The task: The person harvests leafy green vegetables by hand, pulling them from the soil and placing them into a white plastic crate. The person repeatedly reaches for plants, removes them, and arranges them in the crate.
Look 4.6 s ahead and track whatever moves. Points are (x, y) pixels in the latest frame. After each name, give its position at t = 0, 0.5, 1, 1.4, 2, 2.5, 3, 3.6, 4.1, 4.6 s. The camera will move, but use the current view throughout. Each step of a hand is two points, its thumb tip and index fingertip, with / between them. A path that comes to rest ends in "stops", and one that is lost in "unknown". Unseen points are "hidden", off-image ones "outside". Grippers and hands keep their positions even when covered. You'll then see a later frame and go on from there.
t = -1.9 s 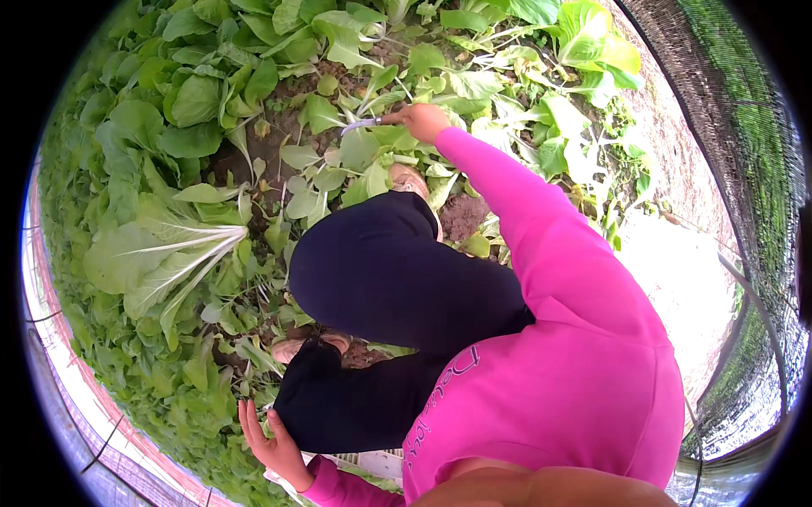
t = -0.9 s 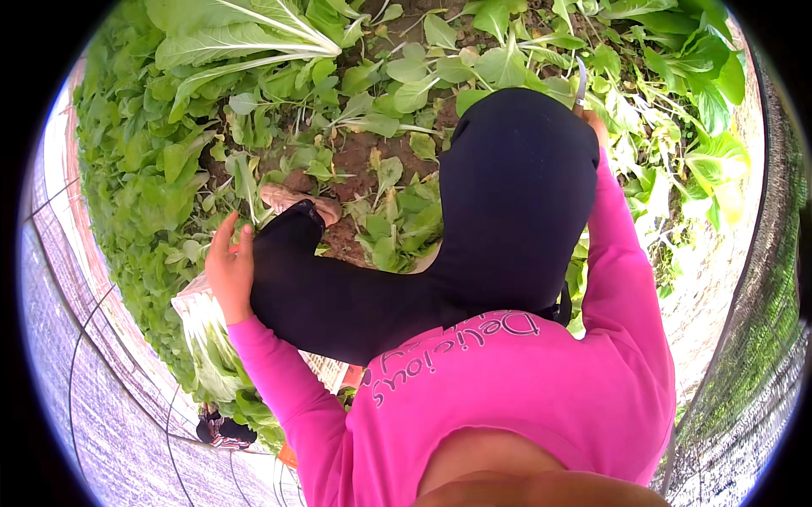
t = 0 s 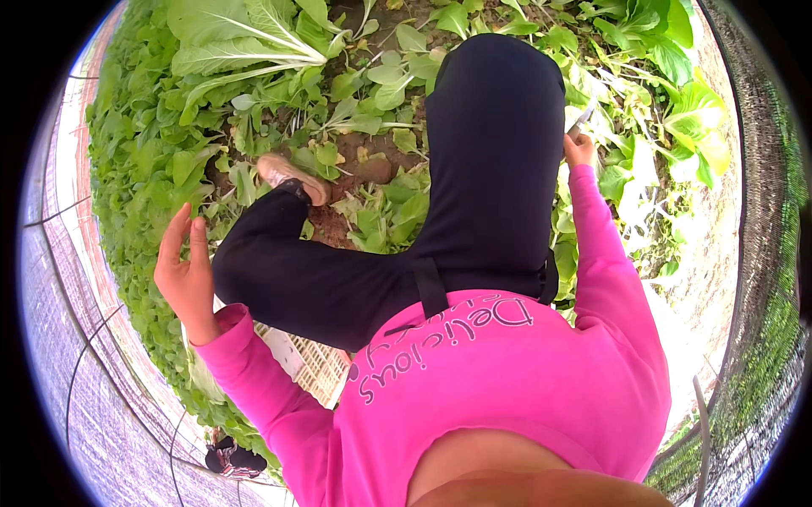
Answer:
curved harvesting knife: (580, 122) (603, 147) (652, 135) (657, 141) hidden hidden (659, 151) hidden hidden hidden
large white-stemmed bok choy: (694, 127) (694, 127) (694, 127) (694, 127) (697, 148) (699, 166) (691, 158) (691, 158) (691, 158) (695, 172)
left hand: (197, 221)/(187, 208) (417, 98)/(426, 70) (585, 144)/(593, 130) (594, 139)/(597, 126) (605, 141)/(608, 132) (601, 134)/(603, 126) (602, 147)/(608, 136) (605, 148)/(611, 138) (607, 145)/(610, 135) (614, 153)/(618, 145)
right hand: (558, 133)/(568, 138) (598, 149)/(606, 156) (651, 145)/(650, 156) (659, 148)/(661, 154) (671, 149)/(675, 156) (663, 154)/(666, 162) (657, 149)/(657, 159) (653, 150)/(651, 161) (631, 140)/(628, 150) (676, 135)/(680, 136)

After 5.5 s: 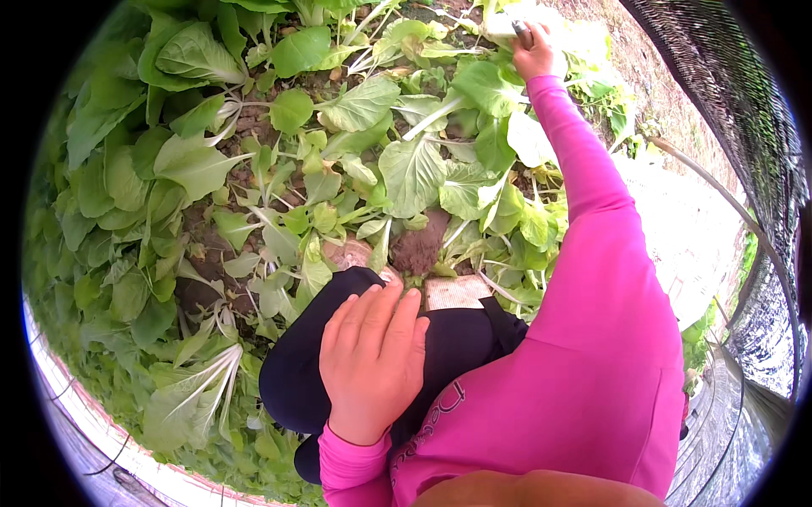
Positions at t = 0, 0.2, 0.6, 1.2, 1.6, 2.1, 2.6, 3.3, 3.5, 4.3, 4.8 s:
curved harvesting knife: (520, 30) (522, 36) (124, 303) outside outside (163, 313) (279, 450) (204, 394) (253, 447) (253, 461) hidden
large white-stemmed bok choy: (527, 18) (528, 27) outside outside outside (333, 506) (334, 478) outside outside outside outside
broad outer bok choy leaf: hidden hidden (309, 31) (164, 304) (143, 320) (248, 184) (265, 229) (265, 229) hidden hidden hidden
left hand: (416, 321)/(409, 296) (391, 326)/(384, 306) (295, 458)/(219, 485) outside (321, 481)/(291, 476) (301, 475)/(277, 473) (304, 431)/(271, 435) (307, 464)/(283, 464) (294, 468)/(275, 463) (333, 470)/(289, 457) (314, 463)/(292, 448)
right hand: (512, 35)/(522, 21) (498, 49)/(511, 30) (215, 366)/(184, 329) outside outside/(267, 504) (195, 309)/(164, 304) (303, 453)/(274, 448) (217, 384)/(197, 392) (285, 451)/(260, 441) (284, 467)/(259, 440) (195, 332)/(209, 304)

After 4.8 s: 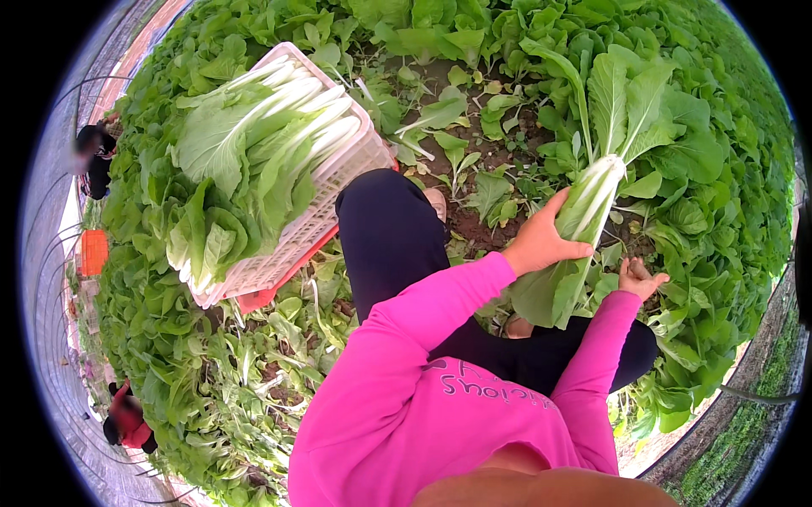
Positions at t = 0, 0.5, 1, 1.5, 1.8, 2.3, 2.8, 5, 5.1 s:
large white-stemmed bok choy: (574, 234) (575, 231) (263, 196) (263, 203) (261, 205) (262, 205) (275, 213) (271, 85) (266, 84)
left hand: (588, 256)/(566, 190) (586, 293)/(561, 159) (273, 207)/(257, 163) (255, 193)/(232, 192) (254, 194)/(231, 191) (260, 196)/(235, 195) (271, 200)/(248, 206) (259, 95)/(257, 70) (263, 88)/(263, 69)
right hand: (663, 266)/(645, 258) (593, 233)/(557, 201) (408, 96)/(405, 81) (307, 108)/(319, 100) (325, 114)/(329, 95) (288, 98)/(285, 80) (235, 103)/(240, 86) (247, 136)/(244, 115) (248, 135)/(246, 114)

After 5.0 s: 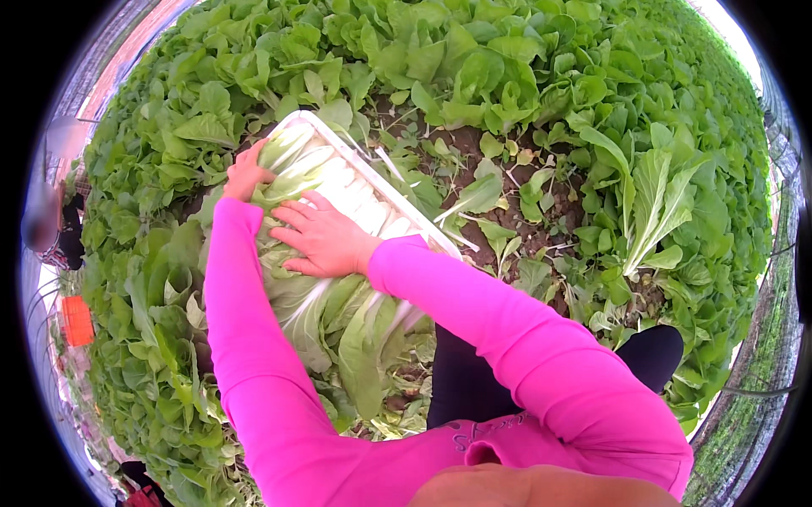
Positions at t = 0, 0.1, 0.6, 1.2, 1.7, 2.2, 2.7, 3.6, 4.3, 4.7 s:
large white-stemmed bok choy: (282, 162) (278, 164) (286, 159) (277, 162) (258, 167) stops
left hand: (268, 178)/(261, 140) (277, 172)/(271, 140) (287, 154)/(273, 145) (278, 178)/(263, 162) (107, 193)/(112, 178) (188, 268)/(182, 257) (208, 272)/(201, 269) (216, 266)/(204, 257) (177, 393)/(152, 359) (262, 340)/(245, 323)
right hand: (287, 268)/(274, 235) (288, 267)/(276, 232) (289, 259)/(280, 224) (288, 257)/(280, 221) (292, 248)/(281, 215) (295, 249)/(281, 216) (297, 251)/(283, 218) (298, 251)/(287, 224) (294, 228)/(282, 205) (292, 280)/(266, 240)

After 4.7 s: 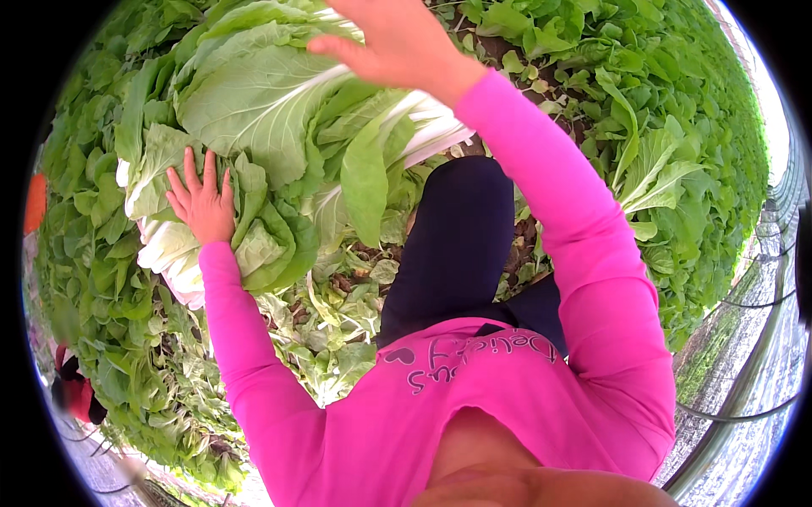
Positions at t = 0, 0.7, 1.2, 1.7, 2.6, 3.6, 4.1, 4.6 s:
curved harvesting knife: hidden hidden hidden (604, 271) (604, 271) (587, 268) (566, 369) (575, 370)
left hand: (225, 171)/(212, 149) (211, 178)/(199, 151) (292, 18)/outside (262, 29)/(249, 16) (632, 256)/(651, 245) (600, 275)/(613, 262) (596, 265)/(611, 256) (585, 264)/(597, 252)
right hand: (321, 56)/(309, 13) (299, 185)/(272, 167) (488, 180)/(478, 159) (638, 350)/(646, 345) (569, 338)/(568, 334) (585, 267)/(588, 265) (554, 359)/(553, 365) (567, 361)/(559, 364)

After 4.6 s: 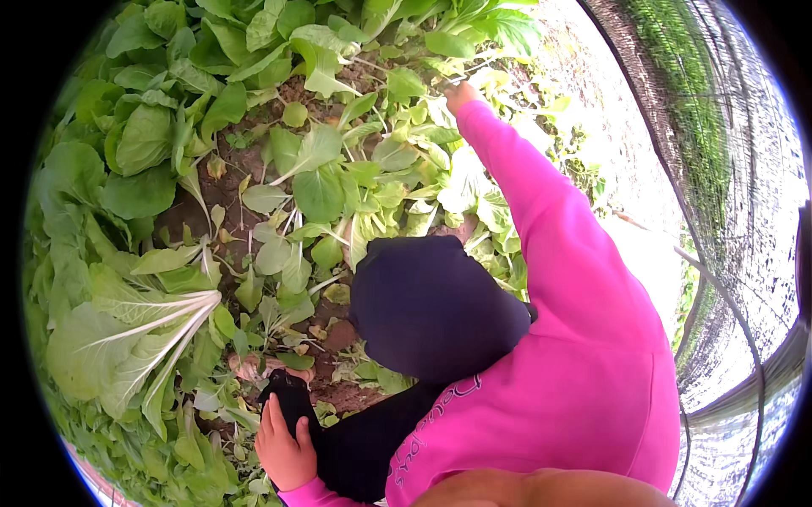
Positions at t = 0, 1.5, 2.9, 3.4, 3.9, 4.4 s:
curved harvesting knife: (458, 80) hidden hidden hidden hidden (370, 63)
small white-stemmed bok choy: (488, 25) (487, 41) (503, 26) (486, 49) (476, 73) (379, 103)
left hand: (302, 422)/(270, 397) (265, 408)/(242, 390) (273, 424)/(254, 413) (275, 422)/(256, 411) (279, 426)/(256, 411) (290, 419)/(262, 400)
right hand: (445, 90)/(454, 95) (439, 62)/(449, 60) (454, 51)/(448, 31) (470, 66)/(472, 58) (474, 91)/(479, 80) (354, 114)/(364, 48)

